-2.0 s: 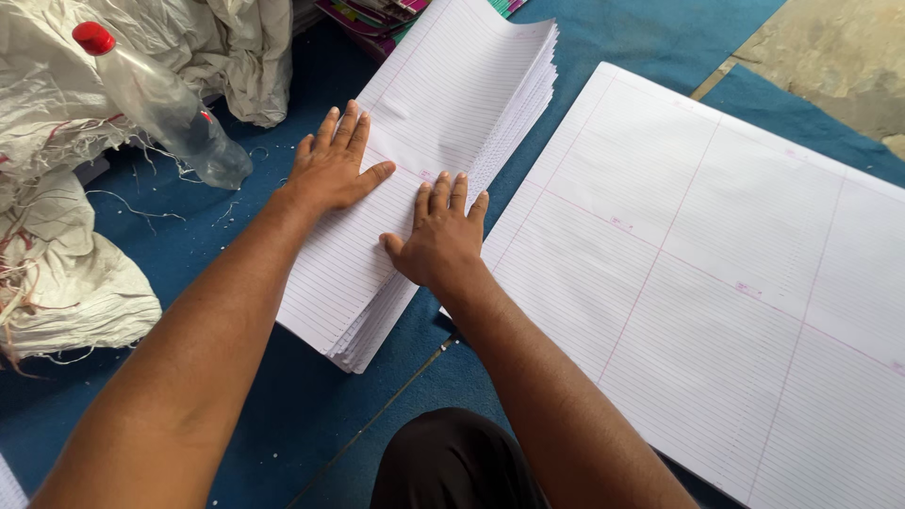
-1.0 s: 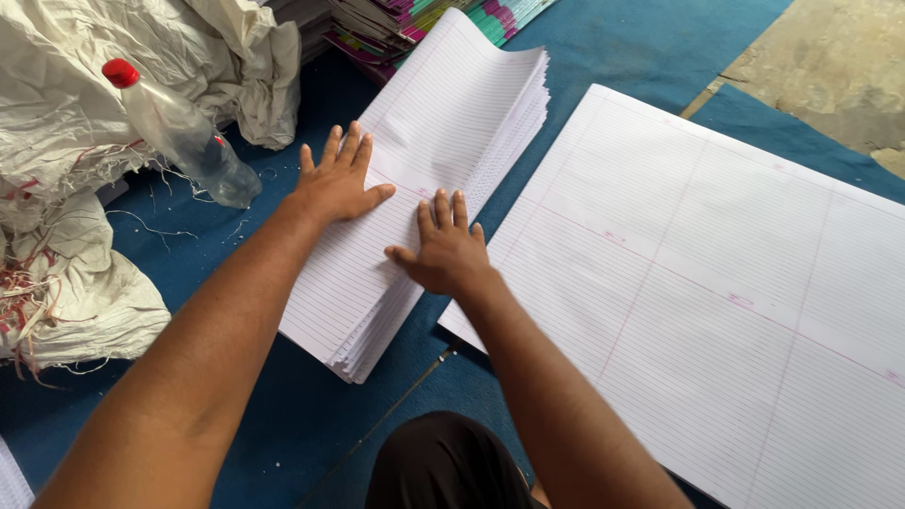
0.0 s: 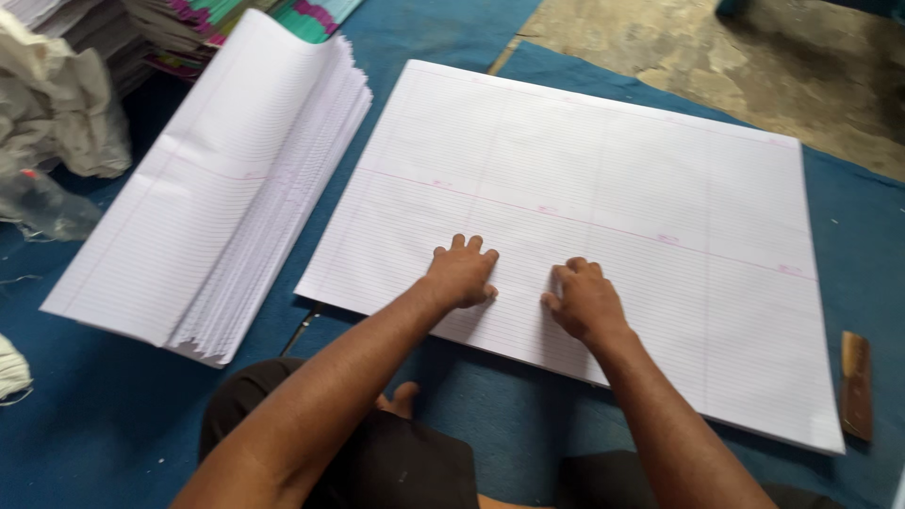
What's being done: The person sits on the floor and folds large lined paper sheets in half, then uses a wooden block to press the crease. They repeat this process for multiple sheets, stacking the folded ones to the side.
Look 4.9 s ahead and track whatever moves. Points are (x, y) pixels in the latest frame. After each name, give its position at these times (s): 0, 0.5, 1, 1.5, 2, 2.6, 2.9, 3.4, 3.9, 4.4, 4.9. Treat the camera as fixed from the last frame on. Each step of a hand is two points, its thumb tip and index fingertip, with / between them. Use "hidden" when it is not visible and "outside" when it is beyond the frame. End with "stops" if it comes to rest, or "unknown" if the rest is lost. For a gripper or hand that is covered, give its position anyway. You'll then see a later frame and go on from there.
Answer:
bunch of large lined paper sheets: (583, 226) (583, 226) (583, 226) (592, 221) (597, 219) (606, 217) (608, 214) (615, 213) (591, 213) stops
left hand: (494, 294)/(491, 260) (605, 331)/(623, 290) (673, 365)/(693, 326) (678, 370)/(697, 327) (735, 348)/(723, 334) (745, 264)/(748, 280) (732, 234)/(734, 250) (720, 217)/(721, 228) (777, 234)/(729, 223) (767, 239)/(732, 223) (782, 260)/(741, 208)
right hand: (545, 298)/(560, 272) (699, 338)/(719, 332) (798, 392)/(809, 400) (804, 393)/(817, 393) (811, 408)/(807, 431) (760, 402)/(783, 425) (776, 420)/(806, 441) stops

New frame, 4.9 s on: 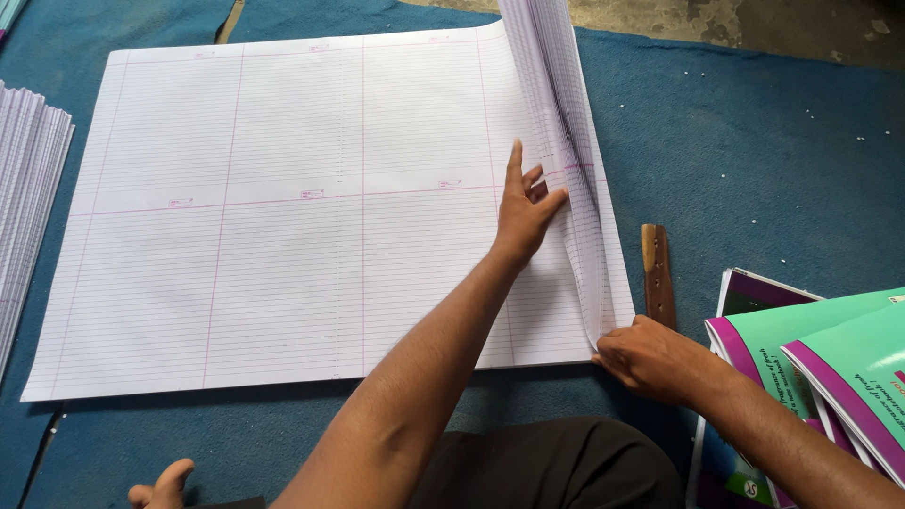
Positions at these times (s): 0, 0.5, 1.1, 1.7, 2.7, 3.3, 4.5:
left hand: (563, 192)/(521, 145) (565, 181)/(558, 174) (567, 187)/(559, 176) (564, 188)/(564, 167) (562, 212)/(556, 166) (573, 191)/(565, 180) (582, 185)/(559, 146)
right hand: (593, 364)/(623, 374) (593, 365)/(624, 374) (595, 366)/(625, 375) (592, 365)/(625, 374) (590, 365)/(622, 374) (589, 366)/(624, 376) (612, 168)/(599, 190)

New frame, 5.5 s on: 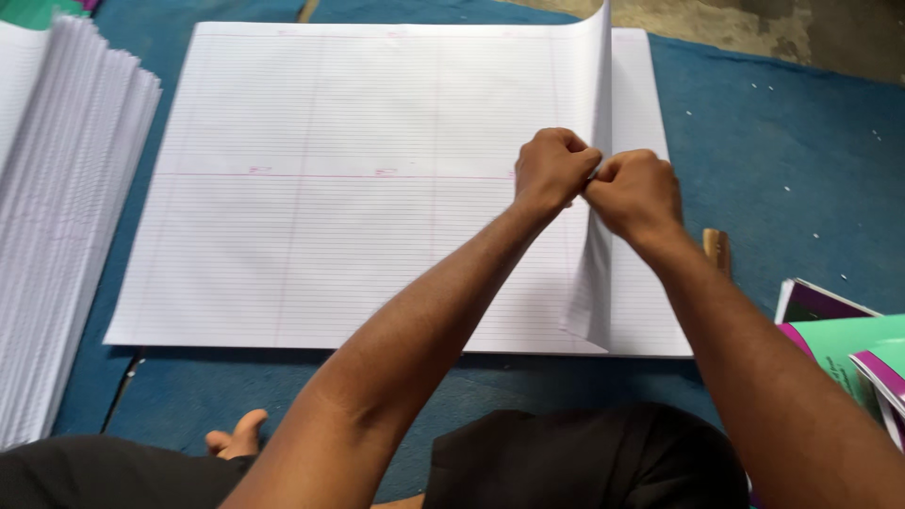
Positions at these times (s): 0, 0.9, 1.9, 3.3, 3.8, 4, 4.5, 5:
bunch of large lined paper sheets: (410, 181) (389, 184) (315, 187) (307, 182) (292, 186) (281, 186) (279, 190) (287, 193)
brown wooden block: (717, 262) (717, 262) (717, 262) (717, 262) (717, 262) (717, 262) (717, 262) (718, 302)
left hand: (596, 154)/(588, 165) (326, 193)/(323, 196) (172, 187)/(154, 184) (270, 194)/(267, 168) (334, 247)/(320, 184) (333, 245)/(328, 178) (324, 247)/(345, 176) (326, 251)/(347, 179)
right hand: (584, 184)/(596, 202) (448, 211)/(486, 160) (361, 215)/(397, 157) (374, 191)/(395, 156) (379, 195)/(404, 157) (427, 205)/(444, 182) (634, 242)/(650, 219) (711, 301)/(737, 303)

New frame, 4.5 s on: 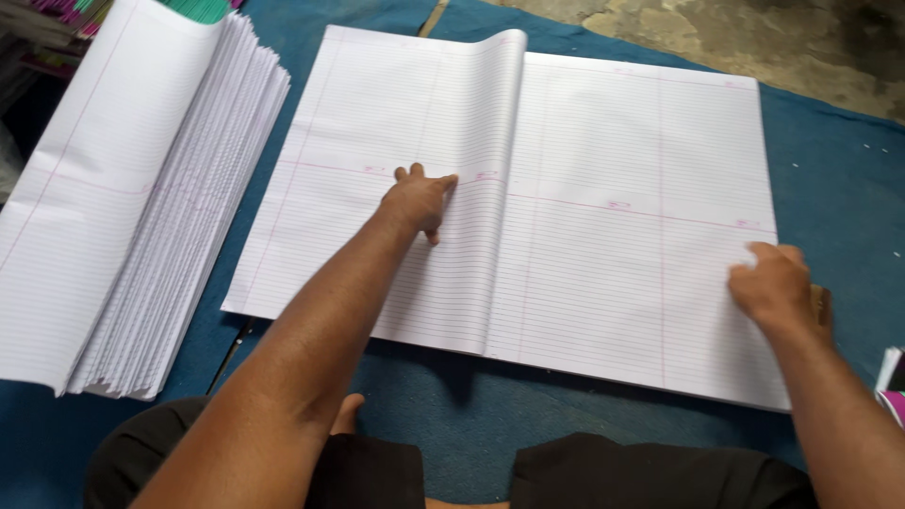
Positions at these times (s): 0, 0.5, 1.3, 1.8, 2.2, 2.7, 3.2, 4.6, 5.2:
brown wooden block: (822, 322) (824, 344) (579, 227) (504, 260) (520, 180) (522, 86) (529, 50) (513, 222) (510, 348)
left hand: (434, 242)/(458, 176) (434, 246)/(458, 179) (433, 241)/(465, 175) (435, 242)/(465, 175) (439, 239)/(469, 175) (436, 237)/(467, 175) (434, 204)/(464, 180) (443, 242)/(419, 203) (440, 245)/(418, 211)
right hand: (737, 271)/(755, 250) (807, 341)/(836, 348) (582, 235)/(564, 203) (509, 276)/(498, 246) (531, 201)/(526, 174) (534, 108)/(535, 81) (538, 72)/(548, 48) (521, 235)/(510, 209) (518, 352)/(494, 330)

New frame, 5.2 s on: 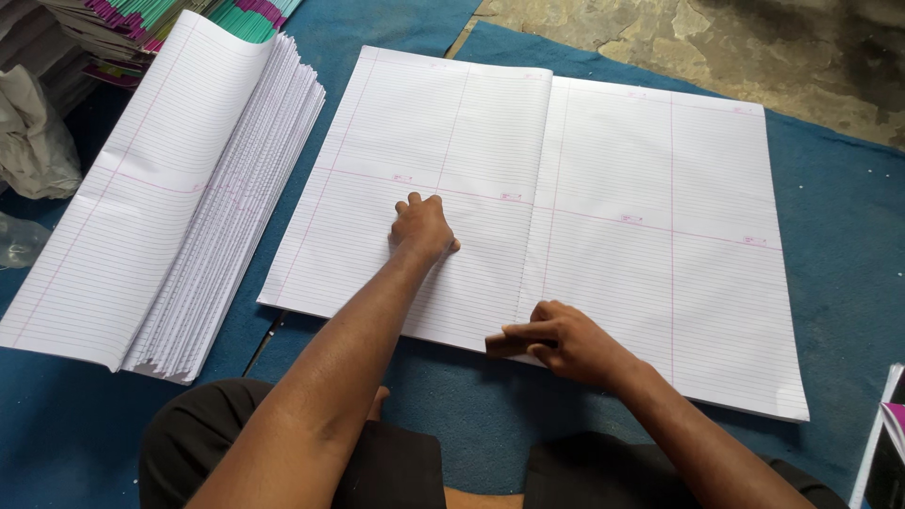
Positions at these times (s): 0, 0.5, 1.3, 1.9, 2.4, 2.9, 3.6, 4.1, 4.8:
bunch of large lined paper sheets: (424, 192) (421, 194) (426, 191) (425, 192) (448, 195) (508, 210) (486, 206) (470, 197) (455, 194)
brown wooden block: (520, 344) (548, 288) (680, 263) (683, 276) stops
left hand: (456, 249)/(436, 216) (457, 250)/(435, 218) (463, 243)/(437, 219) (464, 245)/(440, 228) (398, 213)/(382, 199) (396, 214)/(382, 214) (399, 215)/(392, 214) (399, 206)/(394, 211) (404, 210)/(393, 209)
right hand: (527, 351)/(504, 330) (556, 300)/(541, 275) (641, 249)/(655, 240) (525, 213)/(542, 220) (545, 215)/(549, 225) (622, 227)/(627, 239) (529, 232)/(527, 212) (485, 226)/(510, 188) (448, 228)/(462, 192)

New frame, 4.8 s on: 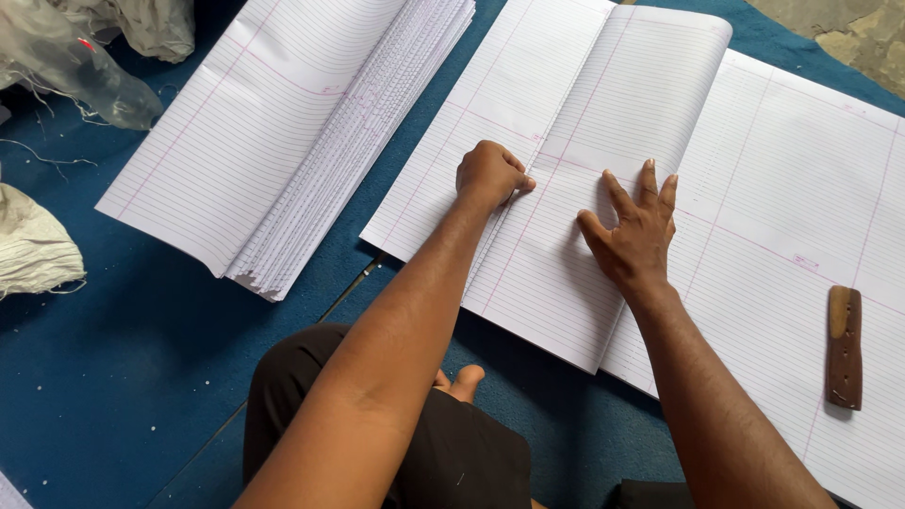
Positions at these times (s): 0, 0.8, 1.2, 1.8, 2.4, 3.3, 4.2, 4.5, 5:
brown wooden block: (844, 346) (844, 346) (844, 346) (844, 346) (822, 330) (630, 261) (710, 69) (719, 49) (703, 100)
left hand: (535, 183)/(522, 178) (529, 180)/(519, 179) (545, 185)/(545, 191) (552, 242)/(594, 171) (554, 239)/(596, 170) (556, 240)/(613, 160) (544, 235)/(600, 155) (545, 233)/(600, 152) (547, 238)/(604, 159)
right hand: (582, 219)/(606, 180) (563, 223)/(593, 185) (581, 215)/(608, 180) (781, 293)/(838, 280) (800, 325)/(828, 320) (619, 279)/(612, 244) (699, 91)/(713, 58) (707, 70)/(726, 43) (695, 122)/(699, 89)

